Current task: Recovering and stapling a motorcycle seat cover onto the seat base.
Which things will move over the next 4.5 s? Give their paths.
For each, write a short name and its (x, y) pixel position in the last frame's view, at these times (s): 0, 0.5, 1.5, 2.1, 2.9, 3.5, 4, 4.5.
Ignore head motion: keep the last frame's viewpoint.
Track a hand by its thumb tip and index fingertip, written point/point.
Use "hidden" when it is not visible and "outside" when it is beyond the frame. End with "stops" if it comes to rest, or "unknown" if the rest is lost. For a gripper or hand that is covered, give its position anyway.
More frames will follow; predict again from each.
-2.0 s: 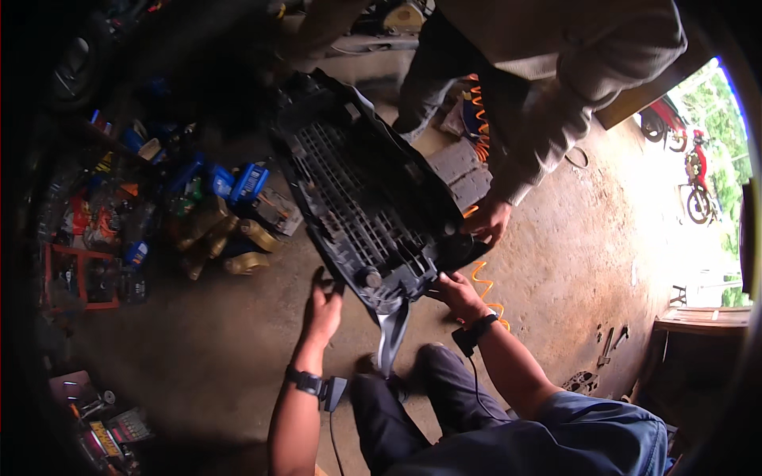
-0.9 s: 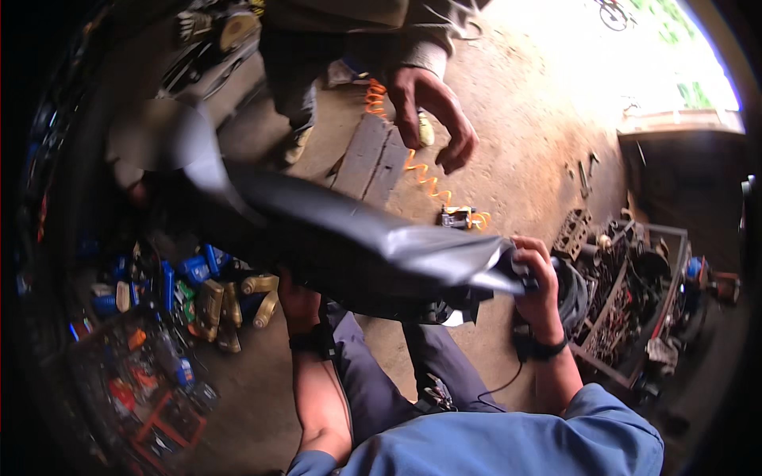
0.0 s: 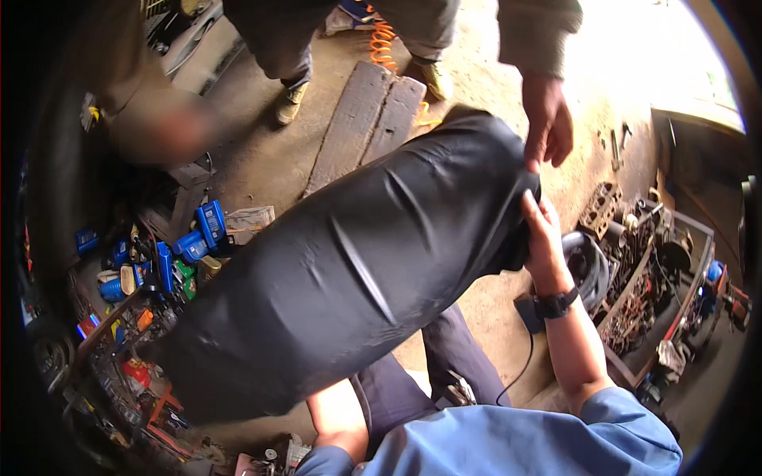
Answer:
motorcycle seat with black cover: (351, 262) (363, 184) (361, 188) (330, 196) (378, 203) (359, 185) (364, 153) (387, 144)
left hand: (355, 286)/(371, 272) (405, 272)/(416, 262) (293, 274)/(299, 280) (245, 255)/(258, 258) (302, 263)/(296, 249) (329, 236)/(318, 220) (313, 233)/(284, 242) (408, 39)/(388, 32)
right hand: (524, 196)/(511, 186) (463, 45)/(444, 35) (405, 224)/(401, 213) (365, 239)/(374, 226) (421, 200)/(413, 179) (397, 215)/(411, 181) (384, 220)/(406, 190) (428, 126)/(408, 135)

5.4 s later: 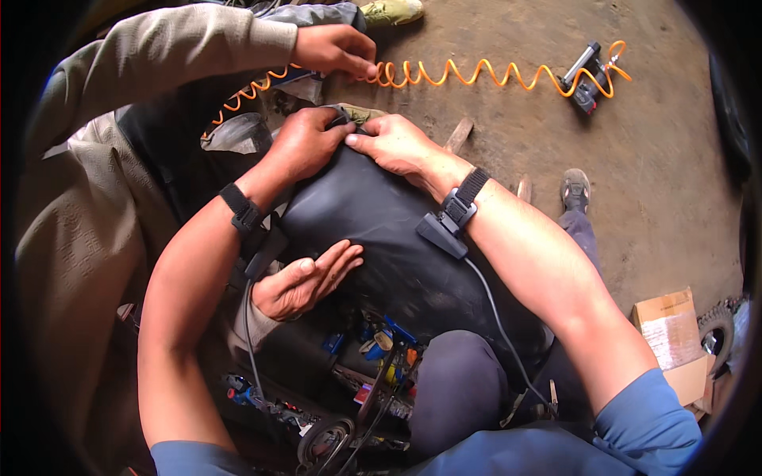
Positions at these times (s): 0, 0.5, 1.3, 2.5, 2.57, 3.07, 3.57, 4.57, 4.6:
motorcycle seat with black cover: (399, 250) (397, 251) (397, 241) (395, 245) (394, 245) (391, 243) (385, 239) (397, 244) (398, 244)
left hand: (352, 127)/(344, 127) (348, 119)/(339, 123) (297, 229)/(344, 160) (356, 157)/(353, 157) (354, 153)/(356, 155) (341, 185)/(328, 180) (341, 162)/(330, 180) (361, 162)/(360, 183) (362, 163)/(361, 185)
right hand: (343, 144)/(345, 149) (344, 131)/(348, 135) (350, 136)/(354, 133) (358, 126)/(349, 120) (355, 142)/(348, 135) (363, 142)/(362, 148) (358, 145)/(362, 149) (360, 150)/(366, 159) (361, 151)/(367, 160)

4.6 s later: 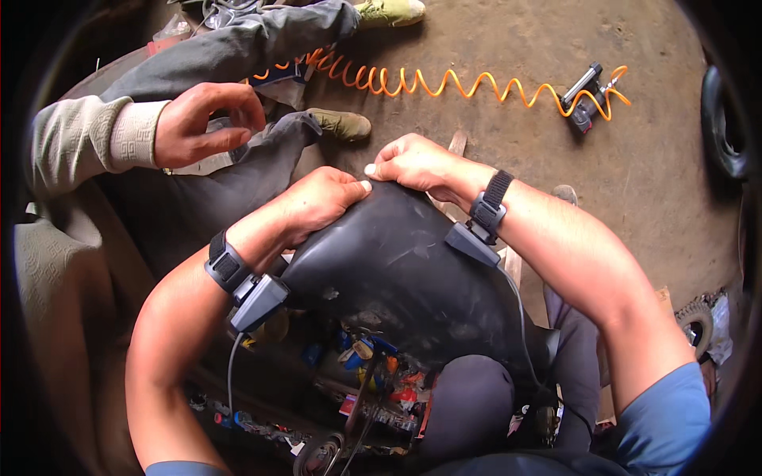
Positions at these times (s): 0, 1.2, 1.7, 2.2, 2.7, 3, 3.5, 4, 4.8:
motorcycle seat with black cover: (411, 276) (436, 293) (433, 295) (406, 304) (425, 322) (421, 308) (428, 306) (433, 317) (439, 314)
left hand: (370, 186)/(368, 210) (405, 217)/(356, 206) (388, 189)/(355, 205) (350, 167)/(352, 182) (391, 302)/(344, 266) (431, 282)/(382, 241) (371, 209)/(351, 217) (355, 199)/(338, 216) (363, 190)/(344, 212)
right hand: (366, 172)/(373, 181) (380, 195)/(383, 204) (382, 155)/(376, 152) (360, 207)/(358, 188) (347, 194)/(365, 203) (347, 187)/(368, 199) (339, 172)/(359, 198) (438, 307)/(431, 245) (371, 255)/(367, 192)

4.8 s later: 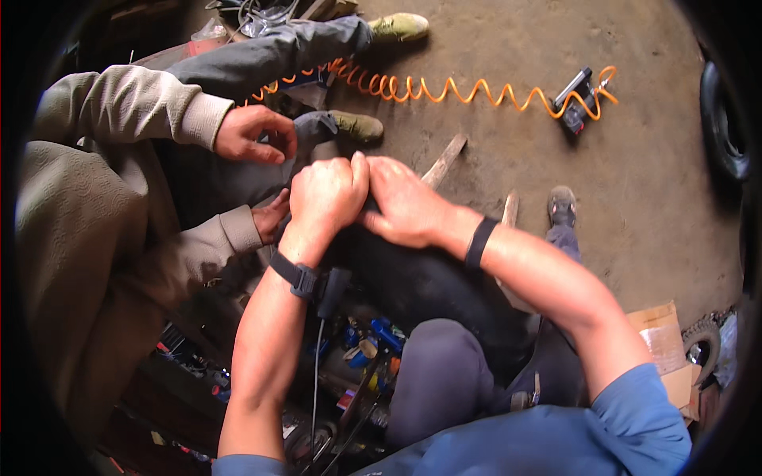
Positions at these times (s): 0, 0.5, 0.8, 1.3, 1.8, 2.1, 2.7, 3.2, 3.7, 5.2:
motorcycle seat with black cover: (417, 271) (417, 264) (408, 253) (413, 248) (418, 259) (424, 254) (418, 255) (420, 263) (416, 256) (348, 393)
left hand: (357, 158)/(343, 178) (361, 147)/(332, 155) (427, 296)/(405, 251) (401, 225)/(361, 183) (366, 157)/(349, 167) (361, 155)/(343, 169) (359, 152)/(343, 168) (360, 150)/(346, 172) (357, 182)/(320, 154) (446, 420)/(448, 397)
right hand: (360, 211)/(362, 162) (348, 166)/(349, 169) (347, 160)/(358, 167) (351, 153)/(358, 162) (352, 134)/(361, 162) (368, 119)/(364, 149) (413, 278)/(403, 220) (364, 189)/(356, 157) (342, 161)/(354, 169) (173, 411)/(162, 385)

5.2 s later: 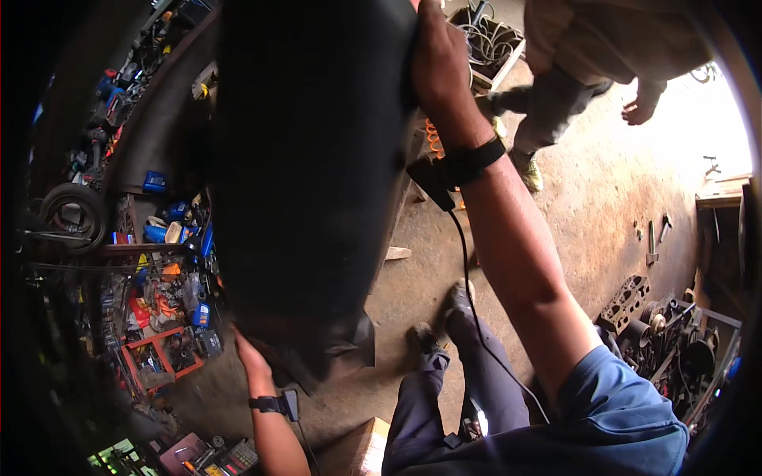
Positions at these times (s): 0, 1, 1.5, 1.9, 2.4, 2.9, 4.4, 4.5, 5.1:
motorcycle seat with black cover: (310, 167) (306, 217) (339, 223) (333, 237) (338, 223) (348, 218) (345, 213) (348, 214) (359, 218)
left hand: (235, 322)/(247, 309) (322, 216)/(328, 194) (301, 247)/(297, 240) (359, 293)/(358, 289) (380, 270)/(379, 256) (374, 269)/(376, 256) (386, 251)/(387, 239) (387, 254)/(388, 241) (378, 246)/(380, 235)
right hand: (408, 17)/(408, 13) (345, 279)/(351, 258) (378, 277)/(381, 257) (369, 278)/(373, 259) (377, 265)/(383, 256) (408, 271)/(414, 250) (495, 263)/(491, 245) (493, 268)/(490, 251) (492, 261)/(491, 245)

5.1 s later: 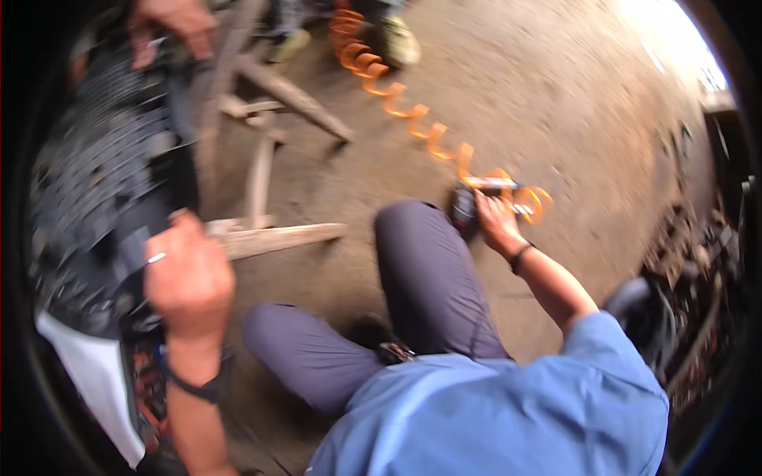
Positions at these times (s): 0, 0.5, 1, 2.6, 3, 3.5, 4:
motorcycle seat with black cover: (113, 184) (123, 181) (127, 167) (94, 194) (90, 190) (88, 204) (110, 195)
pneumatic staple gun: (476, 200) (469, 184) (194, 142) (141, 239) (159, 207) (154, 222) (179, 212)
left hand: (191, 236)/(181, 209) (226, 236)/(209, 205) (229, 225)/(211, 193) (217, 271)/(209, 254) (214, 265)/(209, 271) (196, 283)/(187, 289) (152, 286)/(111, 274)
right hand: (486, 216)/(479, 191) (473, 221)/(459, 182) (235, 181)/(257, 146) (175, 248)/(209, 208) (206, 214)/(240, 183) (216, 218)/(251, 187) (219, 237)/(247, 202)

